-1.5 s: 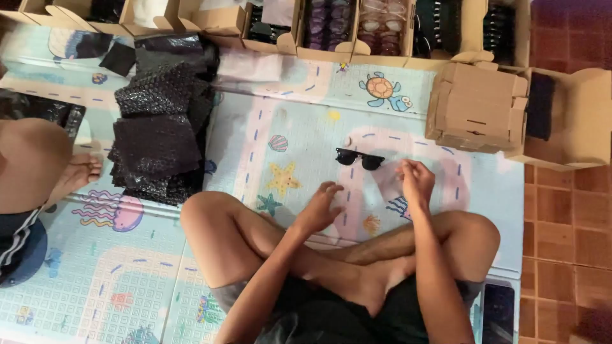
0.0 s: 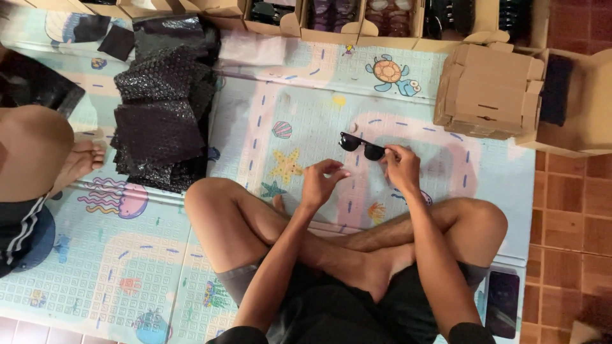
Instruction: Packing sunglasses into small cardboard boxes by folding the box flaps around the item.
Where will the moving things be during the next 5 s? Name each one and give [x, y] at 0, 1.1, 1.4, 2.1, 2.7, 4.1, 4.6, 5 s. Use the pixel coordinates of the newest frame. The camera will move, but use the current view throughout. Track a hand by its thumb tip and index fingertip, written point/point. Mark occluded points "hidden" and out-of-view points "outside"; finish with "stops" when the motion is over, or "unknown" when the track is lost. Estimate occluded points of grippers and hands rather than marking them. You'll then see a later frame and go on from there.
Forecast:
black sunglasses: [362, 146] [360, 147] [356, 150] [355, 164] [344, 176] [344, 201] stops
clear plastic sleeve: [338, 180] [326, 167] [325, 167] [339, 173] [342, 183] [343, 195] stops
left hand: [350, 174]/[343, 166] [327, 152]/[323, 141] [327, 154]/[324, 140] [350, 170]/[348, 155] [346, 187]/[342, 167] [350, 172]/[345, 172] [345, 164]/[344, 165] [342, 165]/[342, 166]
right hand: [388, 151]/[384, 149] [389, 144]/[383, 138] [384, 149]/[379, 142] [372, 153]/[369, 149] [350, 168]/[349, 166] [344, 175]/[348, 175] [353, 168]/[352, 166] [354, 168]/[353, 166]

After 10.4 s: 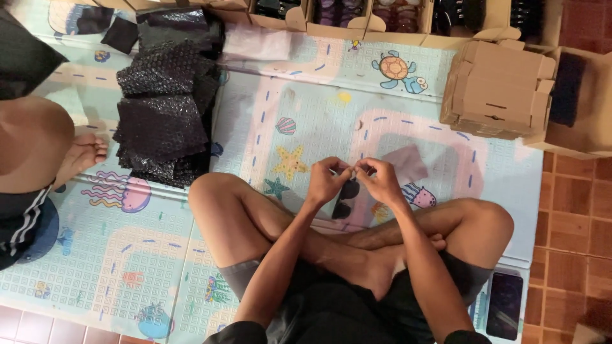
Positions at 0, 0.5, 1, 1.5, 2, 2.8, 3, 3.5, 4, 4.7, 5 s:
black sunglasses: [345, 199] [342, 193] [348, 194] [356, 194] [375, 150] [356, 150] [357, 153] stops
clear plastic sleeve: [346, 194] [343, 189] [349, 190] [356, 189] [379, 147] [360, 150] [360, 153] stops
left hand: [353, 170]/[349, 169] [346, 163]/[344, 163] [350, 165]/[349, 163] [347, 166]/[347, 162] [350, 165]/[344, 153] [327, 150]/[328, 144] [327, 151]/[327, 143] [334, 155]/[329, 142] [338, 163]/[332, 143] [338, 161]/[335, 146] [336, 158]/[334, 148]
right hand: [354, 170]/[353, 168] [365, 165]/[364, 163] [360, 165]/[358, 164] [363, 165]/[363, 165] [404, 143]/[403, 148] [392, 143]/[393, 140] [389, 143]/[386, 140] [381, 153]/[386, 149] [386, 155]/[392, 147] [437, 128]/[457, 107] [450, 123]/[452, 116]

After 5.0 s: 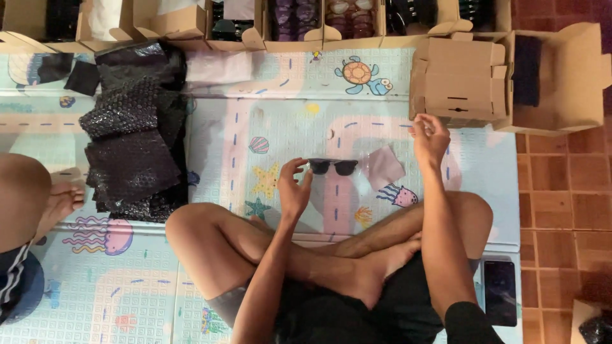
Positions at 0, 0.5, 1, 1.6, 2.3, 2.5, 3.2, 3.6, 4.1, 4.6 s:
small foldable cardboard box: [460, 79] [462, 82] [476, 81] [477, 84] [483, 55] [456, 63] [342, 201] [356, 199] [347, 173] [341, 182]
left hand: [310, 172]/[307, 162] [312, 177]/[310, 168] [316, 177]/[315, 169] [320, 179]/[319, 170] [313, 181]/[314, 172] [306, 176]/[308, 171] [296, 171]/[318, 163] [307, 186]/[312, 163] [304, 178]/[302, 154] [298, 168]/[302, 163]
right hand: [416, 121]/[418, 114] [434, 117]/[425, 122] [445, 124]/[432, 125] [448, 121]/[439, 118] [458, 119]/[446, 124] [461, 128]/[448, 136] [388, 163]/[388, 162] [416, 147]/[397, 157] [386, 162]/[390, 133] [384, 158]/[378, 149]

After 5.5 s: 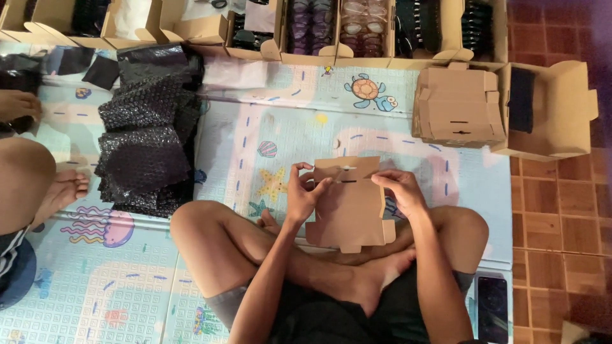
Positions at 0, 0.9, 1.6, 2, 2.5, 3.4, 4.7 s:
small foldable cardboard box: [349, 204] [353, 214] [360, 213] [361, 211] [354, 214] [345, 205] [348, 226]
left hand: [329, 182]/[311, 169] [327, 175]/[323, 180] [327, 178]/[323, 183] [331, 183]/[329, 179] [328, 189]/[329, 184] [325, 183]/[322, 173] [330, 198]/[332, 193]
right hand: [373, 177]/[376, 175] [367, 177]/[371, 176] [377, 175]/[376, 173] [374, 183]/[375, 169] [370, 190]/[372, 173] [367, 181]/[367, 169] [358, 200]/[366, 190]

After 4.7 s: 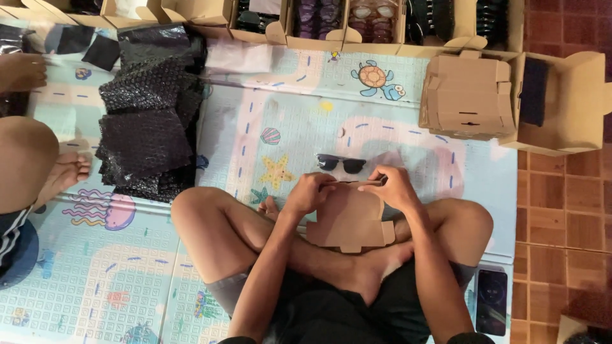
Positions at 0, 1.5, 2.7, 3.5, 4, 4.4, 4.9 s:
small foldable cardboard box: [350, 215] [350, 220] [349, 219] [354, 212] [337, 137] [339, 135] [345, 130]
left hand: [333, 187]/[335, 181] [335, 193]/[335, 189] [340, 202]/[344, 186] [343, 187]/[344, 176] [315, 158]/[301, 155] [339, 173]/[335, 154] [324, 163]/[325, 153]
right hand: [361, 189]/[370, 180] [355, 196]/[359, 185] [352, 199]/[356, 183] [367, 182]/[361, 173] [362, 178]/[361, 162] [344, 179]/[350, 160] [355, 164]/[357, 154]

